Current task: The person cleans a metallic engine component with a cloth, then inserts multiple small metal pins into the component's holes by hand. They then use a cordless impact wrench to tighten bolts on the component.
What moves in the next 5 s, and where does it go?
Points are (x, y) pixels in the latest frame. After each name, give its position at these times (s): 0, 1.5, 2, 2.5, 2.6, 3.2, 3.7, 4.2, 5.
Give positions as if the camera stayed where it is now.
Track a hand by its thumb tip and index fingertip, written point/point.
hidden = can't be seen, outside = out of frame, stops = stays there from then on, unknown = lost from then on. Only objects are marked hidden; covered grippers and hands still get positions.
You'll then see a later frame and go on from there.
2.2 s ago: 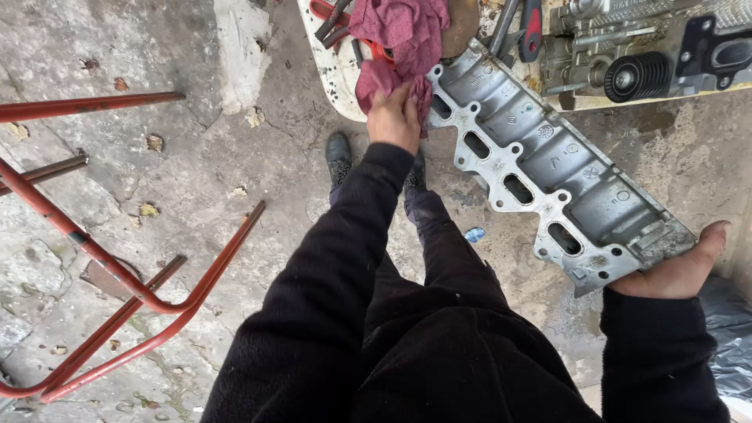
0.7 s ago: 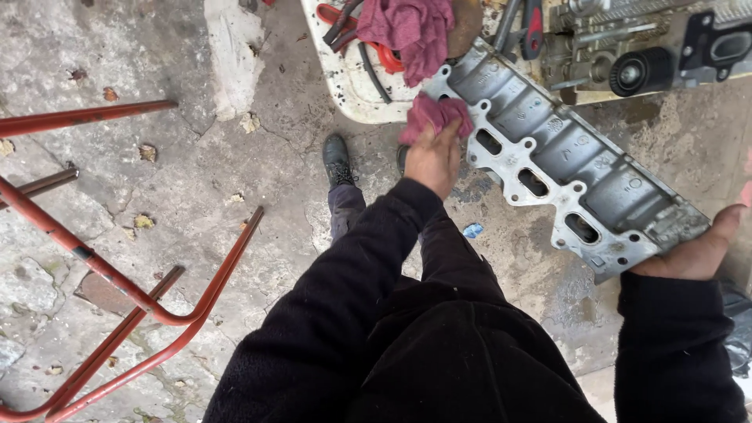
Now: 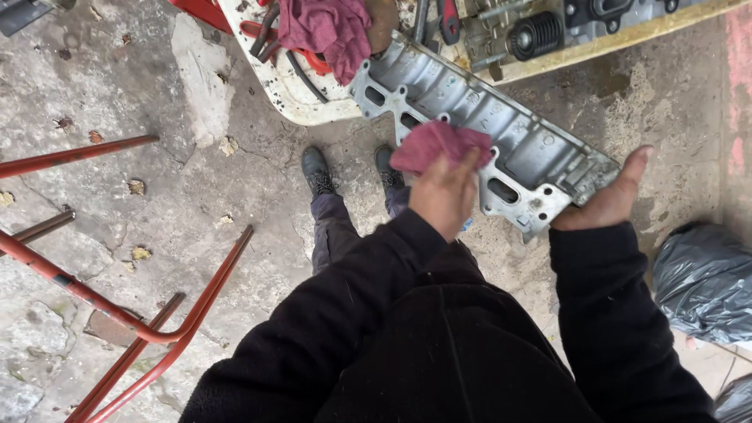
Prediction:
grey aluminium intake manifold: (479, 135) (465, 117) (501, 99) (513, 80) (512, 74) (508, 70) (700, 160) outside outside
pink cleaning rag: (437, 146) (317, 63) stops
left hand: (470, 177)/(475, 151) (431, 130)/(420, 86) (515, 172)/(515, 98) (488, 137)/(485, 76) (480, 137)/(473, 79) (480, 82)/(465, 46) (728, 179)/outside outside outside
right hand: (653, 153)/(588, 152) (606, 131)/(541, 134) (578, 104)/(514, 103) (507, 118)/(477, 132) (504, 128)/(473, 134) (560, 148)/(544, 149) (612, 162)/(605, 137) outside outside

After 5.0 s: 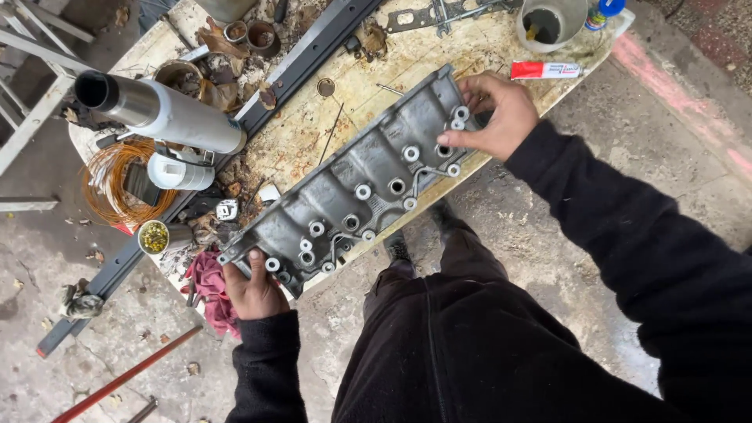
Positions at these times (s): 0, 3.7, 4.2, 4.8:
grey aluminium intake manifold: (350, 188) hidden (423, 190) (374, 134)
left hand: (252, 252)/(244, 245) outside (198, 253)/(203, 257) (204, 231)/(221, 228)

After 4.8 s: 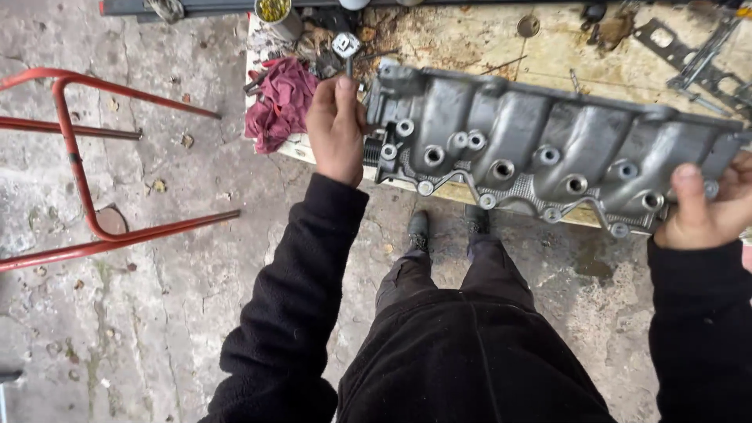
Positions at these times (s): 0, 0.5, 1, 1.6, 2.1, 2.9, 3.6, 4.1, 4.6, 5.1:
grey aluminium intake manifold: (552, 141) (534, 145) (530, 145) (521, 153) (514, 153) (506, 151) (503, 152) (507, 153) stops
steel bolt: (349, 68) (349, 67) hidden hidden (437, 178) (436, 179) (441, 179) (437, 180) (434, 187) (434, 187)
steel bolt: hidden hidden hidden hidden hidden hidden hidden hidden (420, 262) (567, 230)
left hand: (341, 80)/(354, 89) (339, 80)/(352, 87) (340, 108)/(345, 111) (423, 173)/(400, 182) (425, 179)/(417, 176) (416, 183)/(412, 172) (416, 181)/(412, 174) (416, 185)/(413, 175) (421, 268)/(430, 257) (568, 241)/(572, 225)
right hand: (678, 181)/(703, 156) (651, 160)/(707, 145) (646, 176)/(695, 165) (638, 186)/(680, 167) (628, 180)/(680, 156) (610, 180)/(684, 148) (609, 177)/(675, 150) (610, 177)/(675, 149) (614, 173)/(661, 161) (607, 174)/(656, 158)

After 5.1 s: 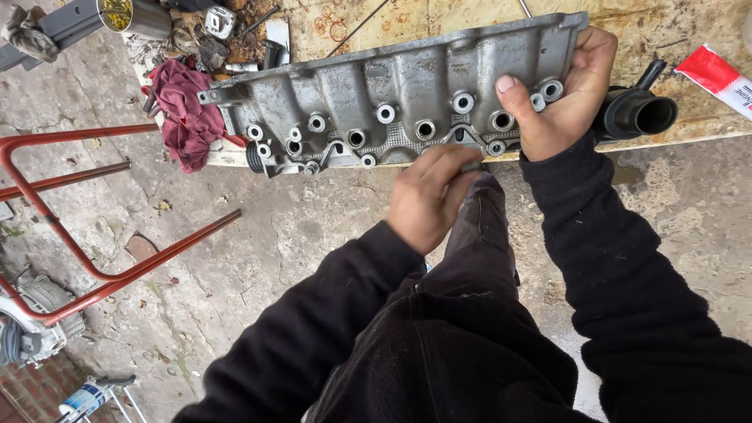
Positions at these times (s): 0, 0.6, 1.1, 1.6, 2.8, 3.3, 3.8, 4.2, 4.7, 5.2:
steel bolt: (472, 166) (495, 150) (499, 148) (500, 146) (496, 151) stops
left hand: (477, 177)/(475, 159) (497, 161)/(499, 148) (497, 164)/(497, 149) (497, 162)/(497, 145) (428, 179)/(427, 165) (315, 172)/(304, 167) (316, 175)/(306, 163) (321, 177)/(301, 169) (317, 176)/(307, 164) (314, 175)/(303, 163)

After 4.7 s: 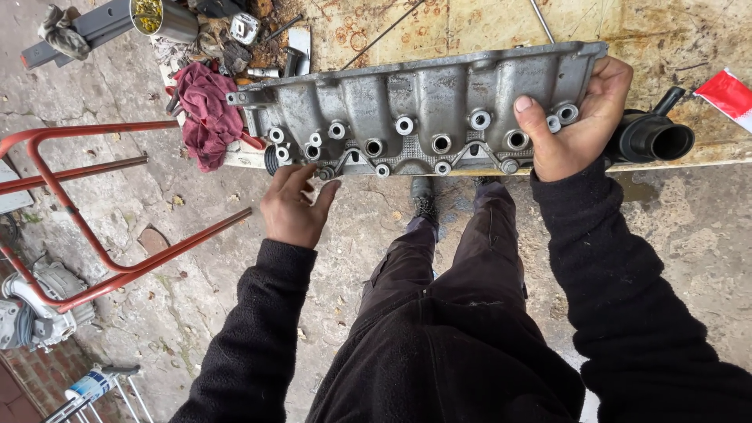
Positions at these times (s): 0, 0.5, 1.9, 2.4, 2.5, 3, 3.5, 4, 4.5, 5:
grey aluminium intake manifold: (414, 113) (413, 112) (419, 101) (544, 63) (566, 59) (524, 75) (446, 101) (440, 111) (436, 99) (439, 96)
left hand: (329, 182)/(320, 170) (327, 181)/(317, 170) (354, 143)/(341, 137) outside outside outside (472, 74)/(474, 60) (481, 81)/(484, 66) (530, 123)/(498, 119) (503, 135)/(497, 109)
right hand: (524, 101)/(579, 72) (526, 100)/(580, 71) (528, 87)/(581, 54) (544, 70)/(598, 39) (545, 71)/(598, 35) (547, 80)/(602, 44) (534, 95)/(586, 64) (536, 99)/(588, 70) (530, 99)/(586, 67) (529, 97)/(585, 66)

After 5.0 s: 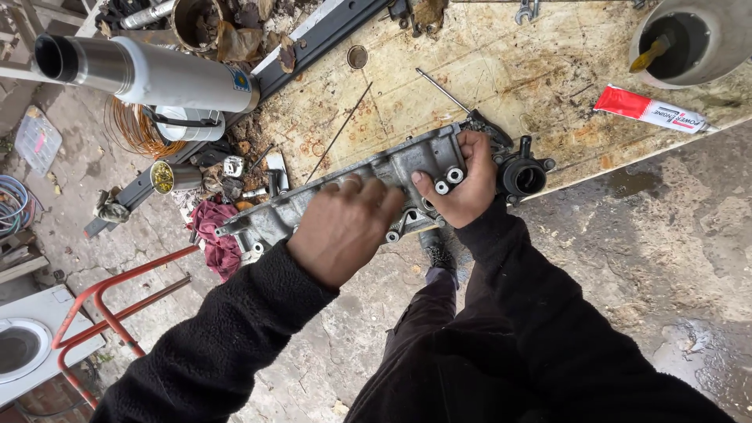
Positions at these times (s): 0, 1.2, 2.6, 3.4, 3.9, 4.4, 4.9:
grey aluminium intake manifold: (348, 194) (349, 190) (349, 187) (372, 192) (415, 177) (371, 191) (364, 198)
steel bolt: hidden hidden hidden hidden hidden (391, 45) (305, 238)
left hand: (393, 215)/(381, 198) (395, 215)/(363, 206) (389, 206)/(374, 200) outside outside (361, 65)/(356, 57) (317, 234)/(310, 233)
right hand: (418, 174)/(451, 140) (417, 174)/(451, 141) (417, 174)/(452, 141) (416, 181)/(451, 146) (402, 194)/(437, 157) (428, 176)/(463, 141) (431, 167)/(463, 135)

